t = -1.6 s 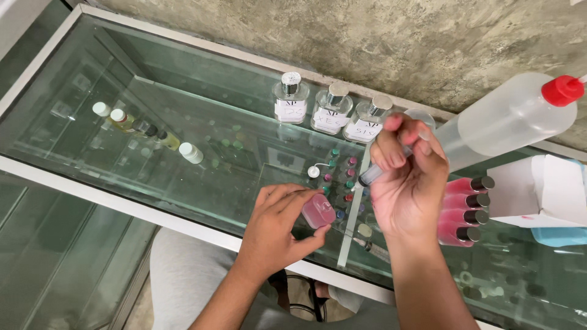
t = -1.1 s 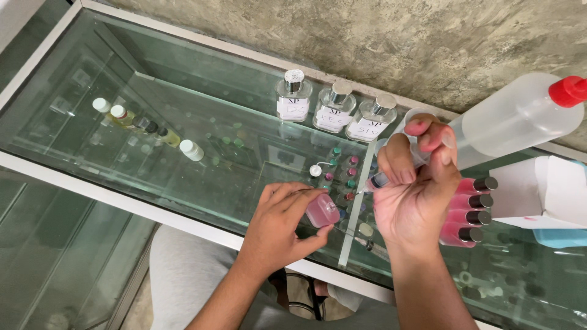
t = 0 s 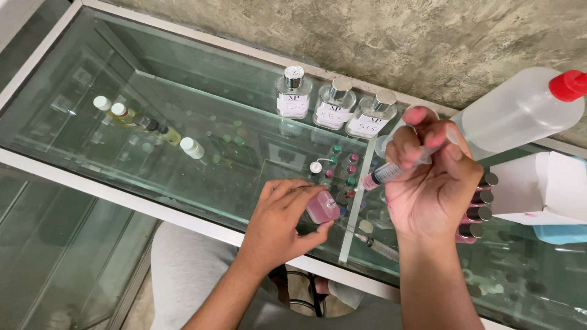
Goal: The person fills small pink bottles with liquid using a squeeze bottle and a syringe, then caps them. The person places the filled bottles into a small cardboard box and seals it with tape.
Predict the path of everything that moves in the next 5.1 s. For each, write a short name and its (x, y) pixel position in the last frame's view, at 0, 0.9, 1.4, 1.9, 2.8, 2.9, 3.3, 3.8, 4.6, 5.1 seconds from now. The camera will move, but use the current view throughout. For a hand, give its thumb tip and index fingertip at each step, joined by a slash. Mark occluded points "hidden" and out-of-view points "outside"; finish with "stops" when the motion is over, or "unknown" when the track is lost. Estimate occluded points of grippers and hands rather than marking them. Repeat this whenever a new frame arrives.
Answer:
syringe with black plunger seal: (399, 167) (400, 168) (401, 171) (401, 174) (404, 175) (404, 175) (404, 176) (406, 174) (422, 185) (421, 185)
right hand: (447, 149)/(429, 149) (462, 142)/(438, 142) (462, 147)/(447, 153) (465, 148)/(448, 155) (482, 148)/(456, 153) (483, 149)/(456, 154) (486, 149)/(459, 155) (496, 149)/(464, 152) (549, 168)/(480, 187) (524, 166)/(483, 188)

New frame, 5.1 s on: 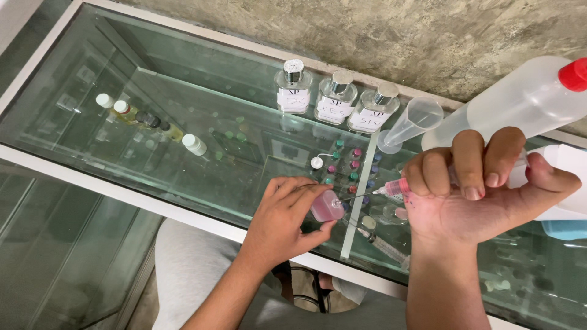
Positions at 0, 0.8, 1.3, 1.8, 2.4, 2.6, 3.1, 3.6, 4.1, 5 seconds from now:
syringe with black plunger seal: (422, 182) (422, 184) (423, 184) (423, 184) (436, 192) (455, 205) (460, 249) (434, 252) (454, 254) (463, 260)
clear syringe: (388, 248) (388, 248) (388, 248) (388, 248) (388, 248) (388, 248) (388, 248) (388, 248) (388, 248) (421, 264)
right hand: (530, 162)/(487, 185) (513, 171)/(491, 187) (509, 164)/(493, 189) (507, 169)/(496, 187) (522, 200)/(519, 191) (480, 230)/(532, 240) (470, 262)/(495, 281) (442, 273)/(442, 267) (463, 273)/(458, 267) (434, 282)/(434, 272)

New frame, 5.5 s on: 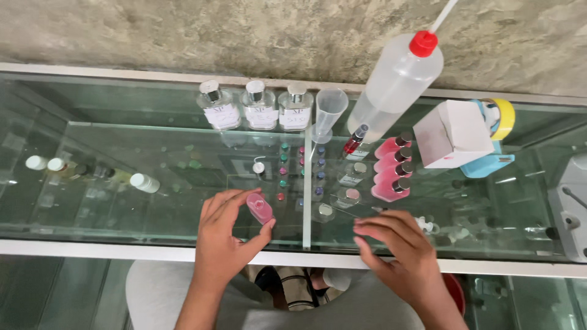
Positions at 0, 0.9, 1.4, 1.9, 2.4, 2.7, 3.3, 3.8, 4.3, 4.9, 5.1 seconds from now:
clear syringe: (364, 236) (342, 248) stops
spray pump with dip tube: (259, 167) (283, 174) (301, 190) (286, 190) hidden hidden hidden hidden hidden hidden hidden
silver bottle cap: (259, 170) (284, 179) (311, 187) (297, 186) (252, 204) (257, 204) (258, 204) (261, 207) (264, 207) (269, 208) (270, 207)
left hand: (271, 221)/(261, 194) (263, 220)/(247, 197) (262, 221)/(247, 196) (263, 222)/(249, 196) (265, 222)/(249, 197) (268, 225)/(253, 199) (267, 226)/(253, 200) (269, 229)/(256, 200) (269, 230)/(256, 201) stops
right hand: (356, 240)/(356, 231) (285, 186)/(281, 168) (315, 185)/(306, 178) (294, 188)/(289, 177) (254, 205)/(241, 198) (253, 216)/(253, 206) (255, 219)/(255, 207) (260, 223)/(263, 208) (262, 220)/(263, 209) (261, 227)/(275, 212) (257, 224)/(276, 212)

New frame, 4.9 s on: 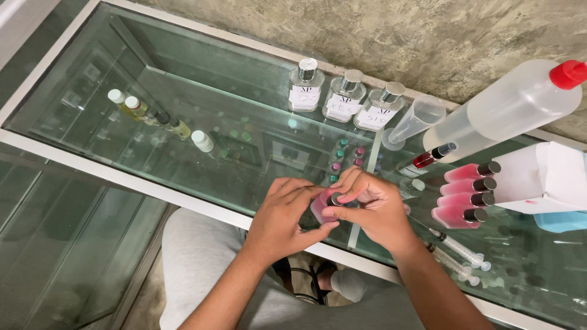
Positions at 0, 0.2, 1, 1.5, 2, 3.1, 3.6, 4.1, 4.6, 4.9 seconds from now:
silver bottle cap: (336, 199) (336, 199) (334, 199) (331, 194) (335, 195) (332, 196) (358, 181) (345, 190) stops
right hand: (324, 215)/(342, 204) (320, 211)/(342, 205) (335, 210)/(360, 201) (329, 214)/(329, 179) (327, 209)/(334, 197) (333, 206)/(325, 189) (353, 189)/(356, 173) (360, 189)/(347, 171) (336, 204)/(318, 194) (335, 203)/(322, 190)

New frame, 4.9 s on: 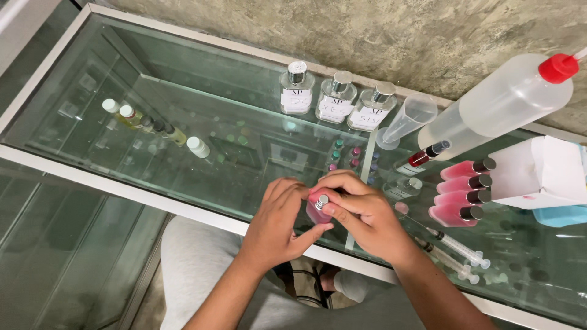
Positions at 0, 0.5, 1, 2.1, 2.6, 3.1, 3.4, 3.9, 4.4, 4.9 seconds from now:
small pink bottle: (318, 210) (307, 200) (310, 190) (345, 184) (345, 186) (345, 187) (344, 187) (348, 186) stops
spray pump with dip tube: (322, 202) (317, 197) (315, 184) hidden hidden hidden hidden hidden hidden hidden
silver bottle cap: (337, 192) (337, 192) (337, 192) (358, 173) stops
left hand: (328, 225)/(314, 198) (322, 209)/(300, 197) (321, 204)/(307, 179) (354, 201)/(346, 170) (357, 201)/(346, 172) (357, 203)/(347, 174) (354, 203)/(346, 174) (351, 202)/(349, 177) (352, 198)/(348, 175) (346, 198)/(349, 172)
right hand: (326, 206)/(313, 193) (321, 201)/(312, 186) (334, 200)/(336, 174) (356, 179)/(361, 173) (355, 183)/(360, 184) (356, 184)/(362, 188) (354, 187)/(358, 186) (346, 193)/(361, 174) (344, 192)/(359, 169) (348, 190)/(359, 168)

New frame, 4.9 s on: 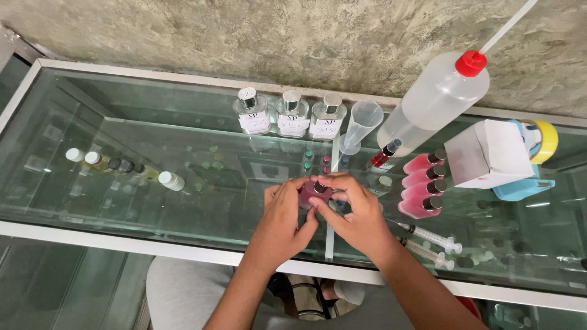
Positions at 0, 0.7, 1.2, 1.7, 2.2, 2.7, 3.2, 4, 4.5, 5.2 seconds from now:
small pink bottle: (314, 194) (317, 197) (317, 200) (305, 201) (306, 201) (303, 201) (309, 200) (263, 202) (255, 200) (276, 244)
silver bottle cap: (321, 185) (325, 189) (317, 194) (299, 198) (300, 199) (297, 198) (303, 195) (262, 197) (249, 192) (267, 256)
small white cardboard box: (488, 154) (488, 154) (488, 154) (487, 149) (479, 154) (482, 158) (508, 164) (315, 195) stops
left hand: (313, 210)/(311, 185) (318, 210)/(313, 196) (317, 213)/(308, 204) (307, 214)/(296, 195) (309, 215)/(298, 195) (306, 215)/(295, 196) (311, 213)/(309, 190) (266, 213)/(262, 199) (257, 213)/(249, 194) (277, 253)/(276, 232)
right hand: (314, 202)/(320, 179) (319, 204)/(328, 180) (511, 186)/(533, 182) (481, 168)/(529, 149) (480, 167)/(513, 154) (480, 173)/(514, 160) (514, 184)/(554, 173) (330, 222)/(332, 194) (315, 223)/(316, 192) (316, 220)/(315, 199)

